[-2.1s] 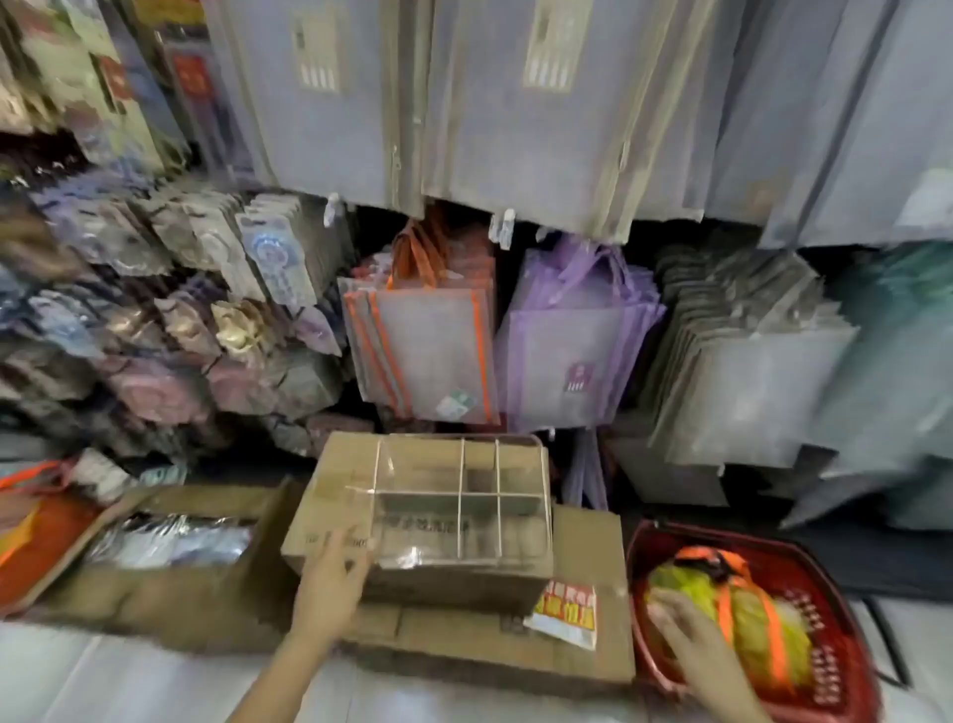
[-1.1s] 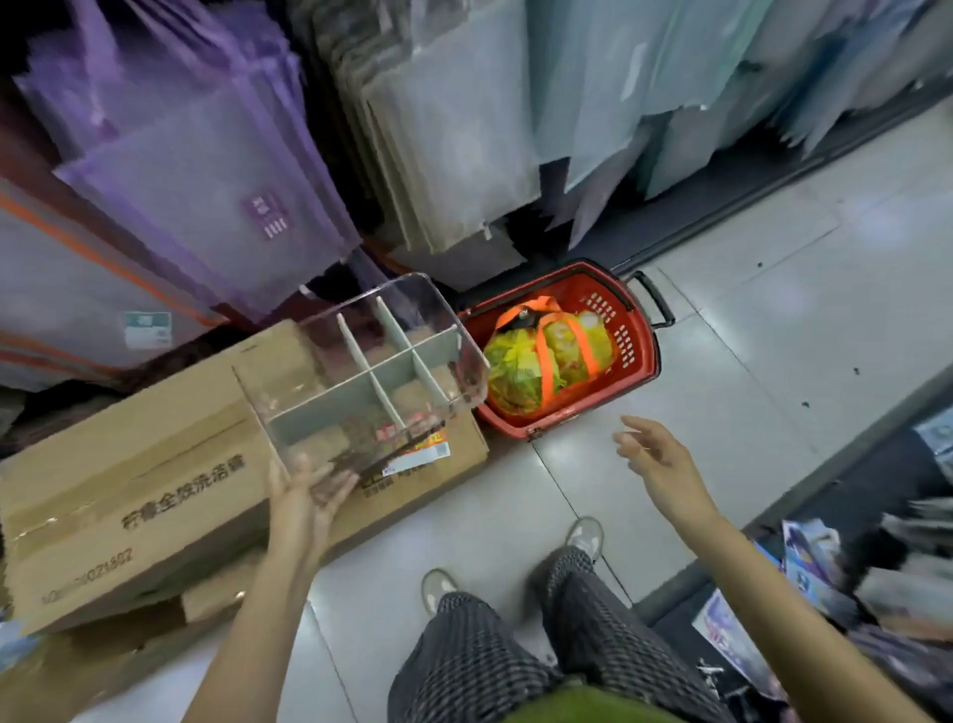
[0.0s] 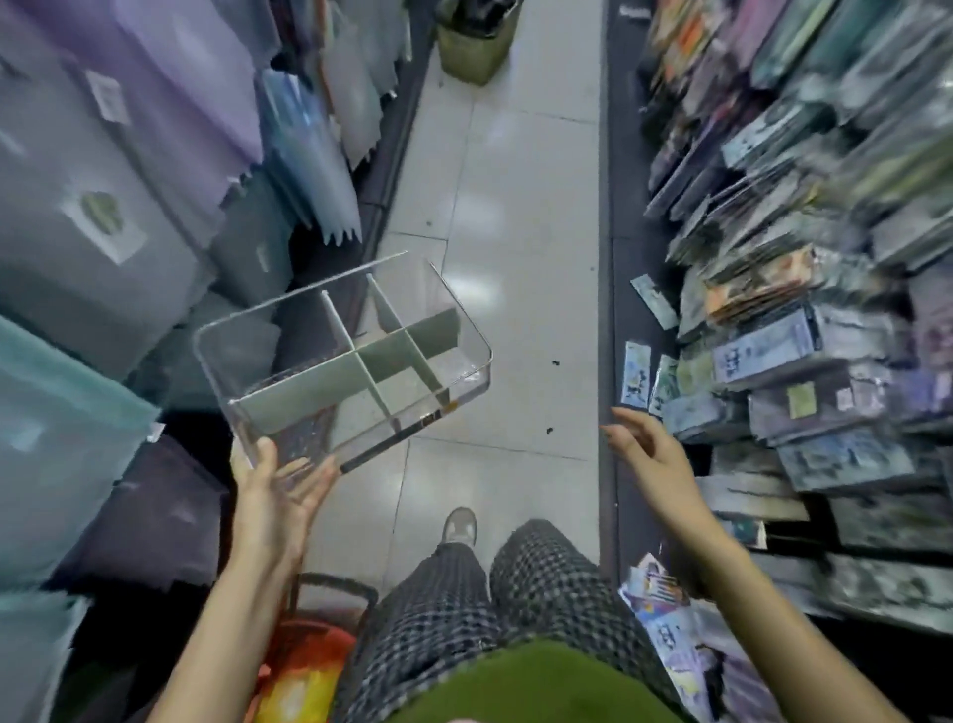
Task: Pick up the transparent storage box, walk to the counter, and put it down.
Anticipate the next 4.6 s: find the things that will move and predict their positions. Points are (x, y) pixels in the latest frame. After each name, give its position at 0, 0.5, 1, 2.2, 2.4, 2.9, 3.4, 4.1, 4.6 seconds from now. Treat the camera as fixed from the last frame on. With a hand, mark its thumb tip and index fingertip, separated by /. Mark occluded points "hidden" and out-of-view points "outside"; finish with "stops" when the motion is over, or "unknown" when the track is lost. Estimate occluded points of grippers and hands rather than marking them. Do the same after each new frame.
transparent storage box with dividers: (345, 368) (422, 113) outside outside outside outside outside outside outside
left hand: (269, 435)/(256, 416) (373, 122)/(360, 111) outside outside outside outside outside outside outside
right hand: (609, 429)/(605, 411) (620, 168)/(617, 167) outside outside outside outside outside outside outside

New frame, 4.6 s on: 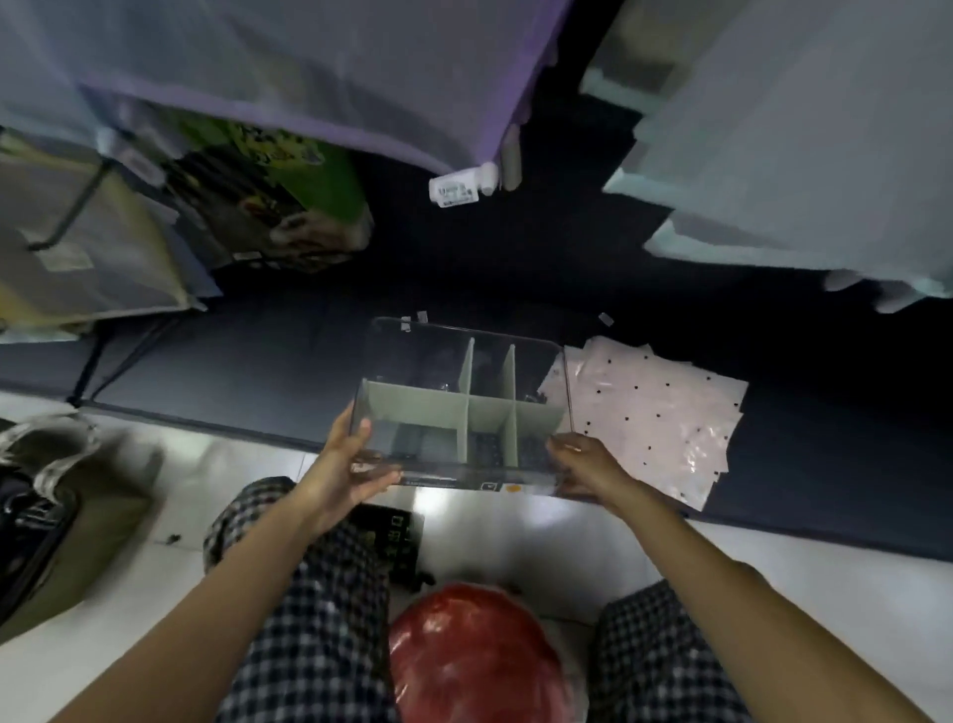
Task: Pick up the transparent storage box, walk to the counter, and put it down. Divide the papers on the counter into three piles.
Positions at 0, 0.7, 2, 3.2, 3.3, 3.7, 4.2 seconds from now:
transparent storage box with dividers: (465, 405) (435, 394) (467, 388) stops
large polka-dot plastic bag: hidden (640, 438) (739, 445) (569, 446) (578, 445) (597, 441) (597, 441)
large polka-dot plastic bag: hidden hidden hidden hidden (713, 420) (681, 417) (586, 433)
left hand: (374, 421)/(368, 399) (368, 397)/(359, 394) (497, 434)/(491, 398) (525, 420)/(530, 390) (554, 448)/(547, 414) (560, 411)/(545, 402) (558, 417)/(555, 416)
right hand: (544, 441)/(544, 443) (484, 408)/(500, 400) (684, 440)/(693, 420) (661, 428)/(681, 405) (665, 427)/(674, 408) (632, 414)/(620, 416) (619, 464)/(604, 438)

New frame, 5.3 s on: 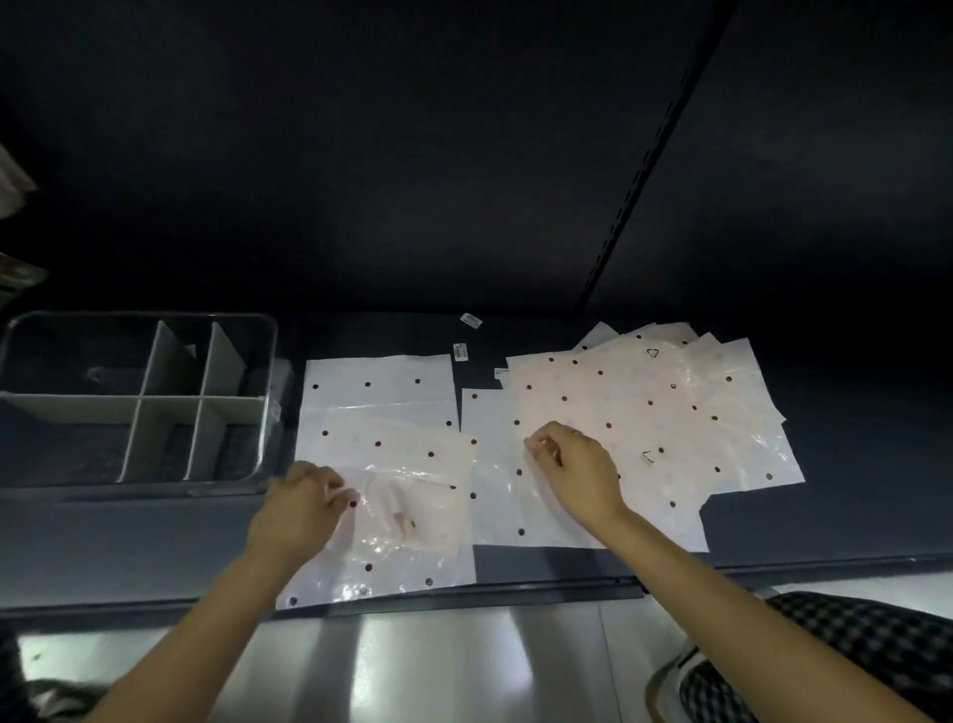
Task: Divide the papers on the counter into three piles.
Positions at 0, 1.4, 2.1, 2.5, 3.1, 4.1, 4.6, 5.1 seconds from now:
transparent storage box with dividers: (141, 402) (141, 402) (141, 402) (141, 402) (141, 402) (48, 392) (172, 387) (172, 387)
large polka-dot plastic bag: (380, 507) (372, 471) hidden hidden hidden hidden hidden hidden
large polka-dot plastic bag: (596, 462) (572, 477) (397, 473) (369, 469) (363, 465) hidden hidden hidden
large polka-dot plastic bag: hidden hidden hidden hidden (751, 430) (296, 450) (273, 445) (277, 459)
small polka-dot plastic bag: hidden hidden hidden hidden hidden (493, 463) (435, 461) (491, 436)
left hand: (349, 487)/(340, 481) (377, 527)/(366, 461) (341, 452)/(320, 402) (430, 512)/(419, 485) (403, 526)/(399, 464) (252, 461)/(241, 432) (332, 489)/(328, 441) (357, 519)/(342, 465)
right hand: (531, 440)/(532, 450) (539, 422)/(553, 395) (472, 408)/(492, 388) (608, 458)/(619, 422) (695, 436)/(699, 460) (351, 515)/(353, 461) (424, 477)/(427, 435) (597, 430)/(614, 404)

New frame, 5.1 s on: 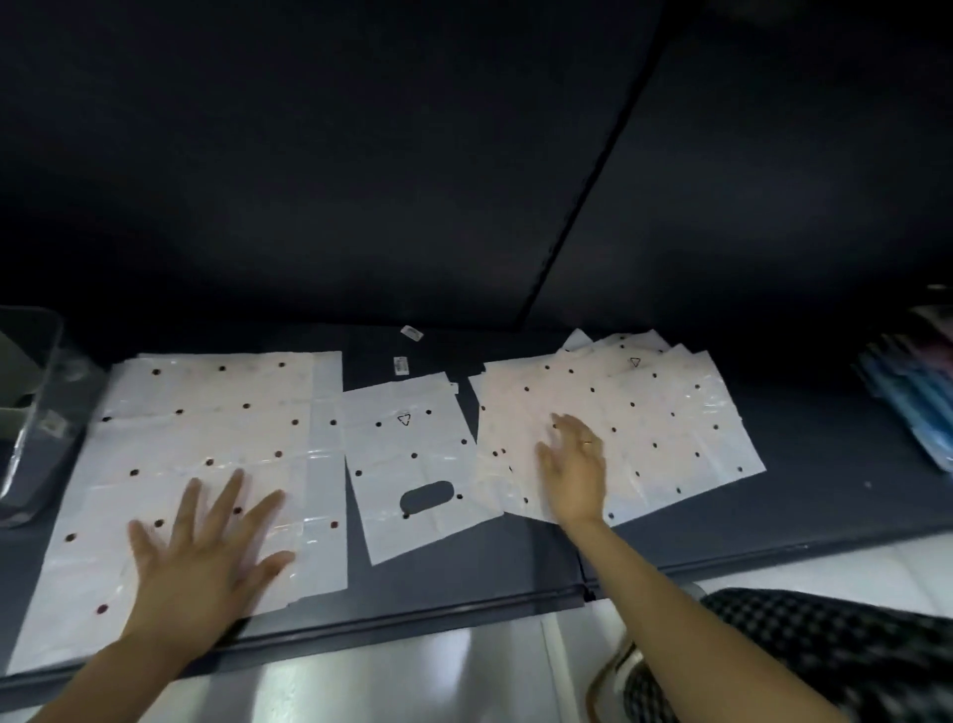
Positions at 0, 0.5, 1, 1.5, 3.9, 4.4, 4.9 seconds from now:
large polka-dot plastic bag: (640, 432) (631, 428) (343, 512) (228, 494) hidden hidden hidden
small polka-dot plastic bag: hidden hidden hidden (634, 422) (411, 463) hidden hidden
large polka-dot plastic bag: hidden hidden hidden hidden hidden (217, 511) (220, 487)
left hand: (288, 552)/(270, 491) (366, 542)/(360, 496) (294, 492)/(232, 435) (237, 523)/(220, 469) unknown
right hand: (539, 443)/(554, 416) (568, 442)/(553, 448) (448, 525)/(438, 488) (628, 459)/(624, 465) unknown

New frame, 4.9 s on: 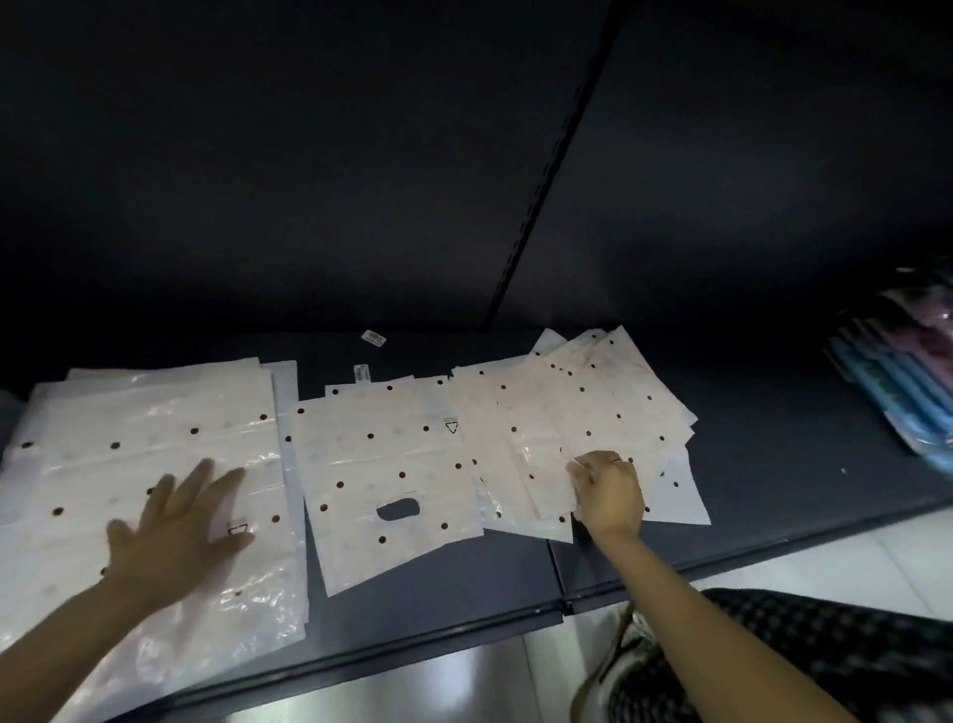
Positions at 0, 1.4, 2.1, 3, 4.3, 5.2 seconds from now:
large polka-dot plastic bag: (610, 432) (150, 514) (150, 514) (150, 514) (150, 514) hidden
small polka-dot plastic bag: hidden (586, 433) (426, 498) (390, 479) stops
large polka-dot plastic bag: hidden hidden hidden hidden (603, 432) (340, 491)
left hand: (253, 526)/(230, 462) (281, 484)/(283, 433) (426, 524)/(401, 458) (362, 481)/(364, 443) (384, 559)/(401, 491) unknown
right hand: (580, 462)/(579, 465) (550, 444)/(559, 428) (452, 412)/(449, 414) (580, 462)/(583, 453) (591, 449)/(587, 454) (564, 470)/(573, 450)

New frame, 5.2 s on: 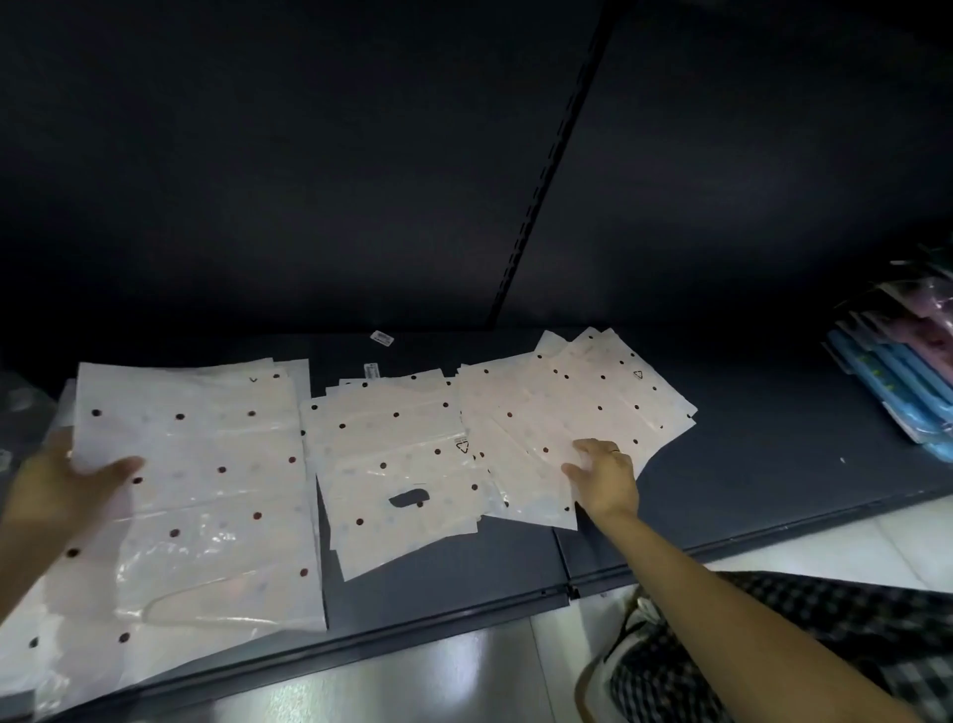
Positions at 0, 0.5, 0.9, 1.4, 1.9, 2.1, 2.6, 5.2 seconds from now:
large polka-dot plastic bag: (354, 482) (195, 520) (206, 522) (167, 519) (178, 519) (175, 513) (175, 513) hidden
small polka-dot plastic bag: (581, 417) (536, 428) (390, 466) stops
right hand: (568, 461)/(576, 442) (518, 423)/(509, 420) (430, 512)/(412, 500) (277, 550)/(296, 517) (350, 514)/(349, 487) (526, 460)/(541, 432) (568, 445)/(563, 451) (570, 449)/(561, 450)

